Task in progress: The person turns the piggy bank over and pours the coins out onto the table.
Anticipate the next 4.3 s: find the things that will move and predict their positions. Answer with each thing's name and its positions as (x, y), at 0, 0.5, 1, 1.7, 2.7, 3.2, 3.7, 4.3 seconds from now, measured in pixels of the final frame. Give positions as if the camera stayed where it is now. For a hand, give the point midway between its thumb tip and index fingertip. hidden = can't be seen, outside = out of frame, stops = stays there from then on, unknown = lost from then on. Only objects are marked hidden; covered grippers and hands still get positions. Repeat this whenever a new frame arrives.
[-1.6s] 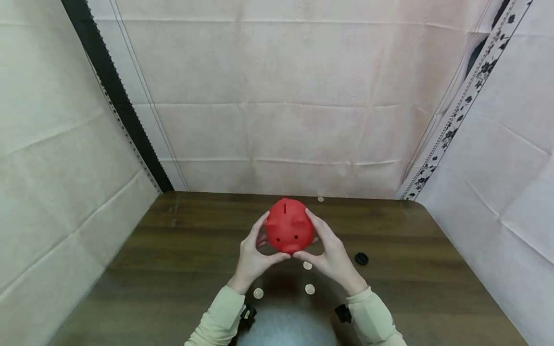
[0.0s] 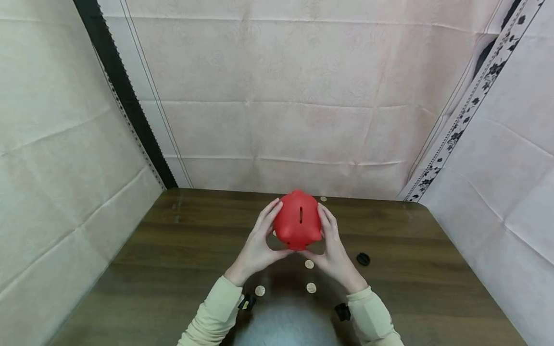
red piggy bank: (298, 220) (298, 224) (296, 228) (294, 259) hidden hidden (296, 227) (298, 226)
left hand: (287, 228) (285, 233) (286, 232) (284, 244) unknown
right hand: (306, 231) (308, 235) (305, 235) (306, 250) unknown

